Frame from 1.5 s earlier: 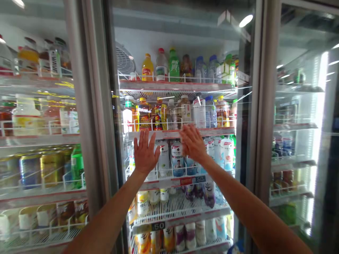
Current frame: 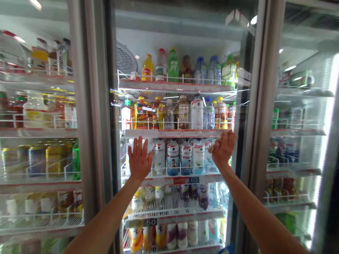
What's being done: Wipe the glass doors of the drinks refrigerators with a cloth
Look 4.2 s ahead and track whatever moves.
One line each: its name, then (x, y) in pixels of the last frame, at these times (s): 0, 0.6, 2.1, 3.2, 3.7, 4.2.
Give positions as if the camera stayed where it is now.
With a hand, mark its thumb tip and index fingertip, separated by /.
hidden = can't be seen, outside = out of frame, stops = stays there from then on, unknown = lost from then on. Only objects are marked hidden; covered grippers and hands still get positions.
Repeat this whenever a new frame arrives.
small beige cloth: (215, 146) (202, 145) (197, 151) hidden hidden (202, 163)
left hand: (151, 152)/(147, 139) (149, 156)/(147, 144) (149, 160)/(146, 147) (151, 168)/(149, 154) (151, 172)/(149, 157) (152, 171)/(149, 157)
right hand: (214, 143)/(220, 131) (203, 139)/(206, 128) (198, 145)/(202, 133) unknown

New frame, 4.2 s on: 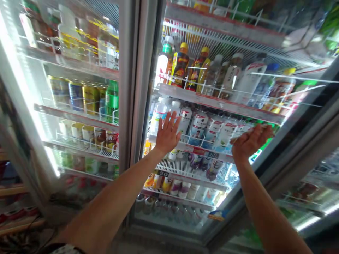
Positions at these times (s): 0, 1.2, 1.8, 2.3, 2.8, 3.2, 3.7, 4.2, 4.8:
small beige cloth: (236, 140) (223, 138) (212, 139) (232, 136) (232, 134) (250, 122) (217, 119) (243, 116) (247, 130)
left hand: (179, 132)/(180, 117) (178, 135)/(179, 120) (178, 134)/(179, 119) (178, 134)/(179, 120) (179, 135)/(179, 120) (179, 135)/(179, 120) (209, 130)/(218, 114) (236, 125)/(245, 116) (236, 133)/(248, 127)
right hand: (243, 135)/(257, 123) (229, 134)/(239, 121) (215, 134)/(219, 122) (236, 131)/(252, 120) (234, 129)/(253, 117) (236, 126)/(258, 114) (208, 127)/(217, 111) (233, 136)/(249, 121) (262, 125)/(280, 112)

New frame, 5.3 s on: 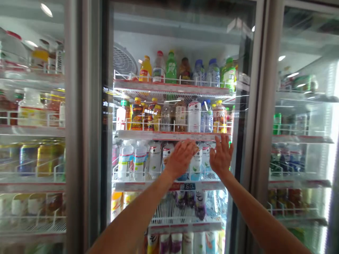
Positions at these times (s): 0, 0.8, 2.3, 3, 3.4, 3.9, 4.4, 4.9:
small beige cloth: (195, 149) hidden hidden (180, 138) (190, 144) (178, 124) (141, 108) (177, 128)
left hand: (190, 154)/(195, 145) (149, 141)/(149, 129) (168, 140)/(170, 127) (174, 144)/(179, 134) (182, 143)/(188, 134) (179, 135)/(182, 124) (155, 120)/(152, 109) (172, 136)/(174, 124)
right hand: (212, 148)/(217, 135) (206, 149)/(214, 137) (207, 150)/(214, 138) (203, 148)/(208, 135) stops

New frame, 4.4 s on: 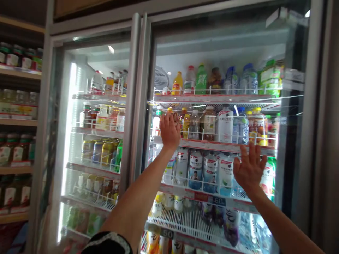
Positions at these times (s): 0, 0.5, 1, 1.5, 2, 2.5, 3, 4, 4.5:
small beige cloth: (175, 119) (207, 137) (221, 145) (222, 148) (217, 134) (205, 148) (207, 151) (228, 168) (228, 157)
left hand: (187, 129)/(184, 119) (201, 145)/(204, 133) (211, 151)/(215, 140) (215, 154)/(219, 144) (213, 143)/(216, 133) (196, 151)/(199, 140) (201, 158)/(203, 146) (219, 173)/(224, 163) (221, 164)/(223, 151)

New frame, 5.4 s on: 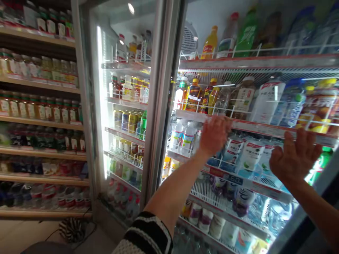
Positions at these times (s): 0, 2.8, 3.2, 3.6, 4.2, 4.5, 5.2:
small beige cloth: (227, 125) (271, 113) (322, 99) (317, 111) outside (297, 181) (276, 122)
left hand: (222, 135)/(224, 123) (207, 139)/(204, 124) (205, 136)/(204, 121) (205, 138)/(205, 124) (198, 155)/(202, 143) (195, 164)/(200, 154) (192, 167)/(196, 156)
right hand: (272, 147)/(286, 131) (251, 137)/(250, 124) (308, 120)/(318, 101) (301, 132)/(299, 114) (316, 152)/(318, 134) (294, 191)/(286, 176) (265, 148)/(258, 133)

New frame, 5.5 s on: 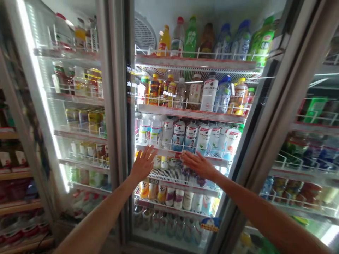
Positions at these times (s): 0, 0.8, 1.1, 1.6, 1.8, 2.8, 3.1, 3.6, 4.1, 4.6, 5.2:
small beige cloth: (185, 158) (167, 136) (155, 130) (171, 130) (177, 153) (222, 158) (243, 119) (240, 112) (226, 104) (185, 98) (244, 79)
left hand: (151, 161)/(157, 150) (134, 157)/(138, 145) (135, 157)/(138, 145) (139, 154)/(142, 143) (148, 154)/(152, 143) (178, 152)/(180, 140) (179, 151)/(180, 139) (180, 153)/(182, 141) (167, 143)/(169, 133) (153, 138)/(154, 125) (149, 90)/(144, 79)
right hand: (193, 161)/(183, 156) (171, 148)/(163, 139) (156, 145)/(149, 137) (170, 146)/(163, 136) (179, 159)/(173, 150) (223, 165)/(217, 155) (236, 135)/(238, 121) (236, 125)/(235, 111) (220, 118)/(220, 104) (182, 115)/(176, 103) (229, 87)/(236, 73)

